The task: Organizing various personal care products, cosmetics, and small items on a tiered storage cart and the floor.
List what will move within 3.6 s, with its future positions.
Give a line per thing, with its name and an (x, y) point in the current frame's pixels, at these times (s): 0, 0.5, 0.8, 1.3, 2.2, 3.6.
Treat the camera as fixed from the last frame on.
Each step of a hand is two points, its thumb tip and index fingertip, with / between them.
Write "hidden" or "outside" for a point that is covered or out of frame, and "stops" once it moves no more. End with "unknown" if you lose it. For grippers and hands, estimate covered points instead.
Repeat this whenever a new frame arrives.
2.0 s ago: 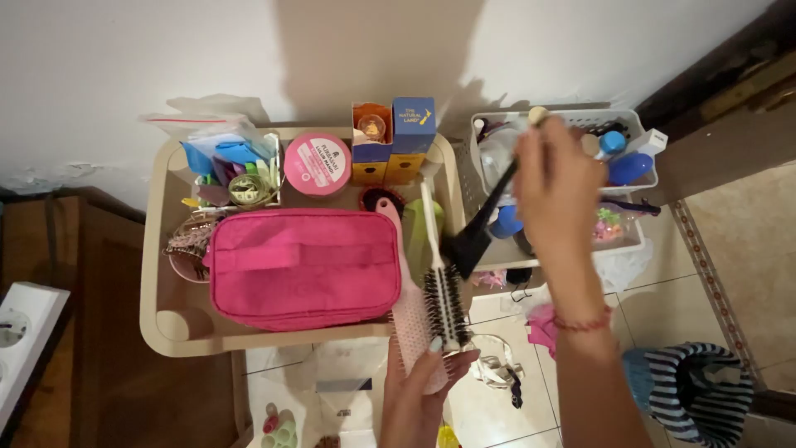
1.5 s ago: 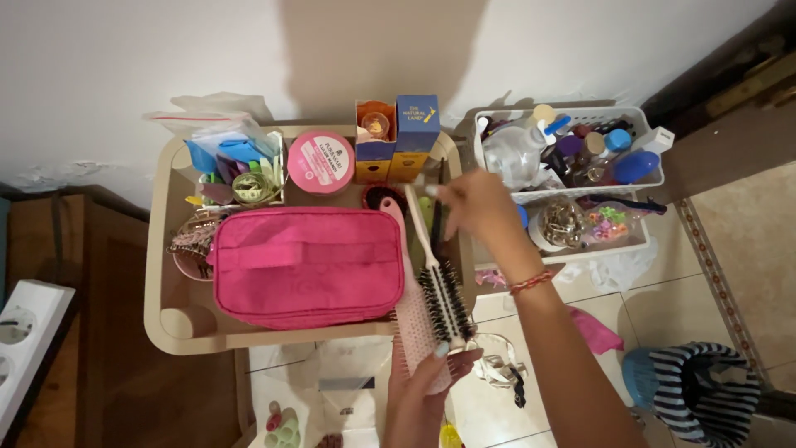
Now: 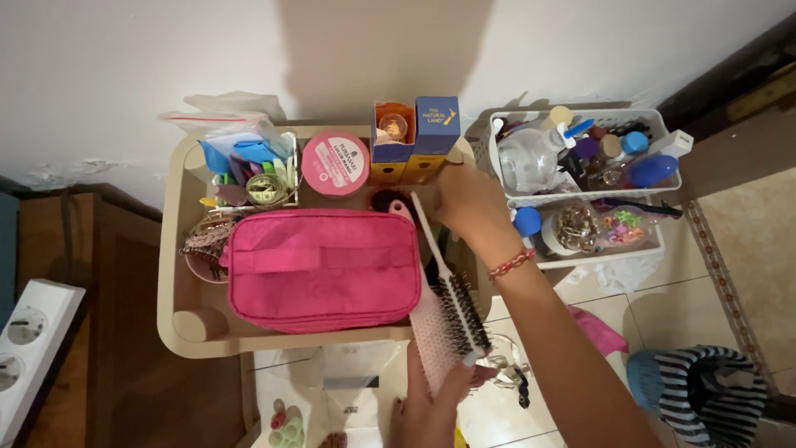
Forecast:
pale pink hairbrush: (428, 319) (423, 316) (422, 319) (423, 319) (425, 337) (436, 317)
white round bristle brush: (451, 290) (444, 290) (442, 293) (446, 296) (465, 312) (456, 285)
red hairbrush: (393, 204) (378, 205) (379, 206) (397, 188) (433, 180) (441, 221)
left hand: (462, 362)/(442, 324) (462, 363)/(440, 329) (459, 362)/(439, 328) (465, 370)/(442, 330) (461, 390)/(437, 350) (472, 361)/(413, 315)
right hand: (442, 208)/(453, 201) (411, 215)/(426, 220) (416, 227)/(435, 225) (437, 195)/(439, 188) (463, 183)/(477, 173) (484, 243)/(487, 239)

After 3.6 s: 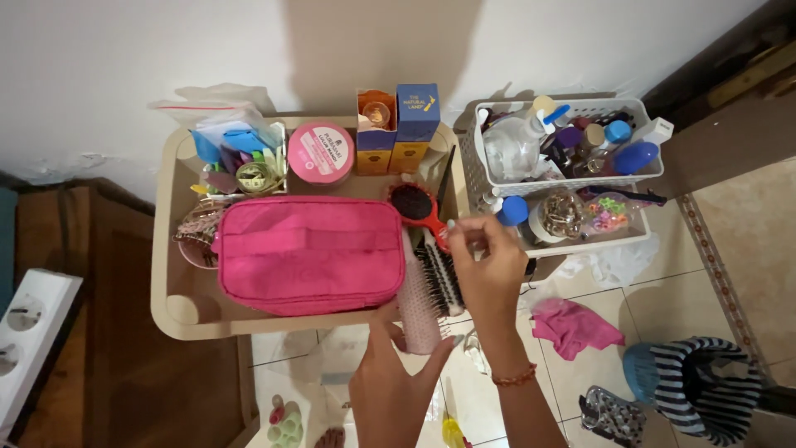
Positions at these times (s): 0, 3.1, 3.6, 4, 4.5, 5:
pink cosmetic bag: (311, 253) (311, 253) (311, 253) (311, 253) (306, 264) (291, 270)
pink cup of hair accessories: (199, 233) (199, 233) (199, 233) (199, 233) (214, 241) (87, 245)
left hand: (452, 342)/(394, 301) outside (197, 341)/(155, 290) (238, 272)/(185, 178) (237, 277)/(195, 194) (138, 280)/(72, 192)

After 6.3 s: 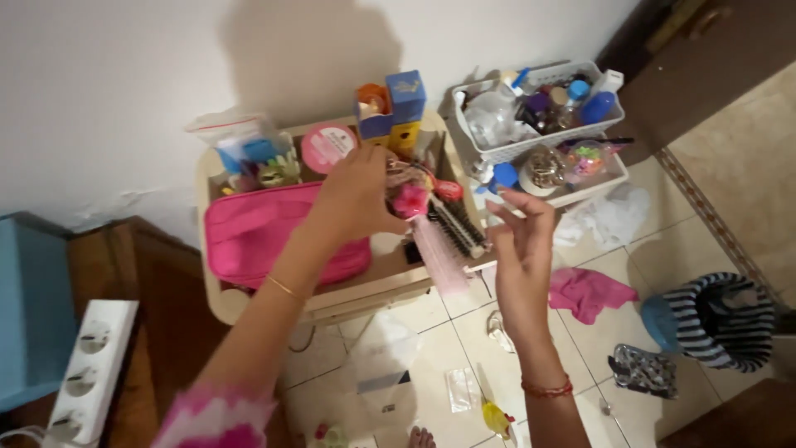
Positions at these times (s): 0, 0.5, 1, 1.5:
pink cup of hair accessories: (404, 190) (390, 198) (393, 187) (446, 197)
left hand: (402, 226)/(387, 164) (369, 225)/(376, 167) (376, 219)/(383, 158) (473, 277)/(463, 218)
right hand: (499, 225)/(512, 197) (494, 245)/(505, 214) (503, 252)/(516, 229) (591, 380)/(600, 367)

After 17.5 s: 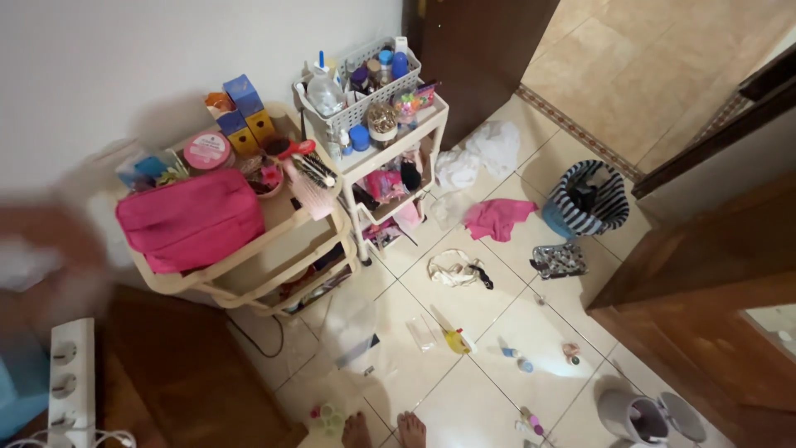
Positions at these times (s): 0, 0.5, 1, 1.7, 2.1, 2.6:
pale green cosmetics holder: (327, 419) (327, 419) (327, 419) (327, 419) (327, 419) (339, 401)

